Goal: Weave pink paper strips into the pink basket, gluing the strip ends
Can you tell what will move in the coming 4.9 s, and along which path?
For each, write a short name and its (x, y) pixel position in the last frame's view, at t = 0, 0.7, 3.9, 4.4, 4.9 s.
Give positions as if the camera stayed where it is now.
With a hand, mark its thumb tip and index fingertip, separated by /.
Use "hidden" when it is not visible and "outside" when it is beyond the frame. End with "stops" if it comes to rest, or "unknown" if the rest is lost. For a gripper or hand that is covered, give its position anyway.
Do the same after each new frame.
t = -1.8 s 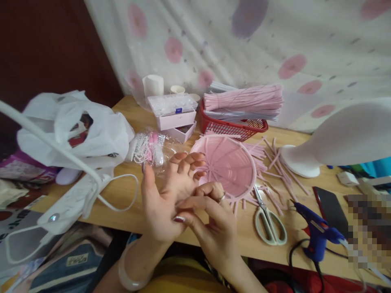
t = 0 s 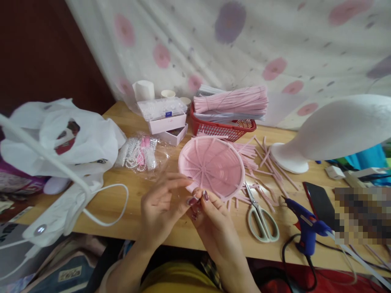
pink woven basket: (211, 167) (211, 167) hidden (215, 187) (215, 187)
blue hot glue gun: (307, 224) (307, 224) (252, 163) (259, 162) (259, 156)
left hand: (193, 192)/(193, 186) (149, 171)/(148, 167) unknown
right hand: (201, 195)/(193, 198) (235, 169)/(244, 160) (240, 159)/(238, 174) (247, 158)/(246, 176) (247, 151)/(251, 171)

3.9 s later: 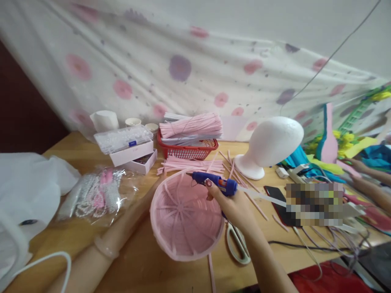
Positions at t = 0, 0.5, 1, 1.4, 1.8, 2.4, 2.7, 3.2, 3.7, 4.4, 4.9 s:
pink woven basket: hidden (186, 216) (186, 216) (186, 216) (185, 210) (186, 208) (186, 211) stops
blue hot glue gun: (215, 183) (222, 180) (220, 173) (210, 170) (207, 169) (207, 167) (210, 166) (208, 166) (212, 165) (209, 162) (210, 160)
right hand: (205, 181)/(207, 195) (209, 179)/(215, 196) (207, 173)/(217, 190) (197, 173)/(209, 185) (194, 171)/(204, 182) (193, 170)/(202, 179) (198, 170)/(204, 177) (194, 170)/(204, 181) (196, 172)/(205, 176) (193, 170)/(207, 180) (196, 170)/(203, 172)

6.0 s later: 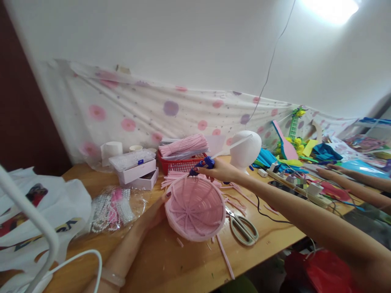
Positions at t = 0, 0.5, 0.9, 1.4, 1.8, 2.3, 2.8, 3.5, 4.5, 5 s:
blue hot glue gun: (204, 165) (209, 164) (210, 164) (206, 171) (209, 187) (213, 169) (212, 166) (212, 169) (229, 166) (291, 179)
right hand: (195, 170)/(202, 175) (200, 170)/(208, 175) (201, 170)/(207, 173) (198, 178)/(203, 178) (209, 189)/(213, 187) (204, 173)/(210, 177) (204, 171)/(206, 173) (204, 173)/(206, 176) (220, 161)/(223, 176) (277, 179)/(287, 183)

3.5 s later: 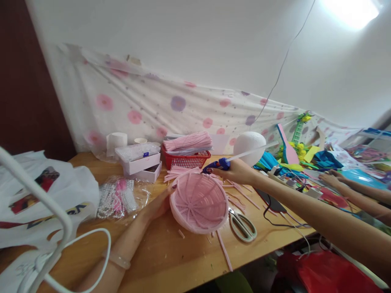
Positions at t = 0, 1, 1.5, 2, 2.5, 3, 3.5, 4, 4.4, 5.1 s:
pink woven basket: (199, 203) (199, 203) (195, 202) (192, 204) (191, 207) (196, 210) (203, 213) (200, 209) stops
blue hot glue gun: (218, 166) (235, 165) (295, 182) (263, 201) (256, 199) stops
left hand: (177, 186)/(191, 180) (174, 185)/(190, 180) (172, 185)/(185, 182) (171, 186)/(181, 185) (169, 187)/(175, 190) unknown
right hand: (209, 170)/(210, 173) (227, 159)/(227, 174) (280, 181)/(290, 186) (250, 196)/(257, 207) (256, 208)/(261, 213) (225, 197)/(226, 184) (225, 199)/(222, 192) (223, 211)/(222, 205) (223, 214)/(223, 211) (222, 217)/(223, 214)

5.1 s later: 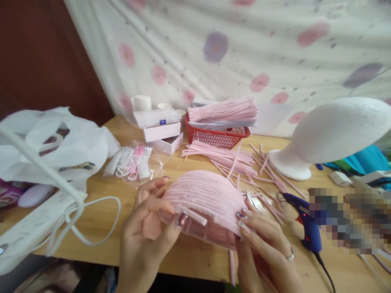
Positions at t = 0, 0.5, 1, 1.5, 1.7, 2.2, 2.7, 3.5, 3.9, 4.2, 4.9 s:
pink woven basket: (203, 207) (202, 208) (201, 208) (201, 207) (200, 207) (201, 207) (200, 209) (202, 214) stops
left hand: (181, 211)/(174, 219) (185, 212)/(182, 218) (189, 211)/(191, 216) (190, 209)/(185, 215) (185, 208)/(177, 217) (176, 207)/(173, 219) (179, 211)/(168, 213) (188, 220)/(166, 224) (182, 218)/(168, 218) (185, 216)/(167, 223) (186, 218)/(163, 207)
right hand: (238, 227)/(238, 230) (238, 228)/(237, 234) (237, 228)/(234, 235) (235, 229)/(233, 234) (236, 227)/(234, 234) (235, 226)/(232, 234) (235, 228)/(232, 237) (233, 238)/(229, 249) (236, 235)/(234, 246) (234, 234)/(234, 244) (235, 238)/(232, 247)

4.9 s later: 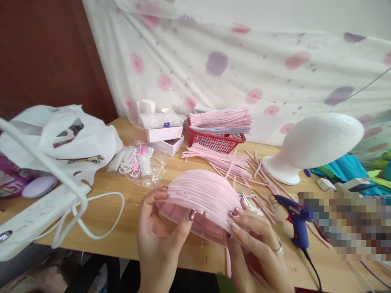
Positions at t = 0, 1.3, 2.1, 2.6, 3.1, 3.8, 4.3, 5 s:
pink woven basket: (200, 205) (202, 206) (204, 208) (210, 209) (209, 190) (193, 174) (188, 168) (184, 162)
left hand: (189, 207)/(167, 198) (195, 207)/(169, 198) (194, 208)/(170, 198) (188, 204)/(166, 190) (189, 192)/(186, 196) (202, 208)/(202, 191) (184, 179)/(174, 177) (175, 169)/(167, 171)
right hand: (232, 227)/(229, 231) (234, 228)/(232, 232) (237, 230)/(236, 234) (243, 218)/(248, 216) (244, 185)/(242, 186) (223, 197)/(215, 198) (253, 220)/(250, 219) (180, 216)/(182, 220)

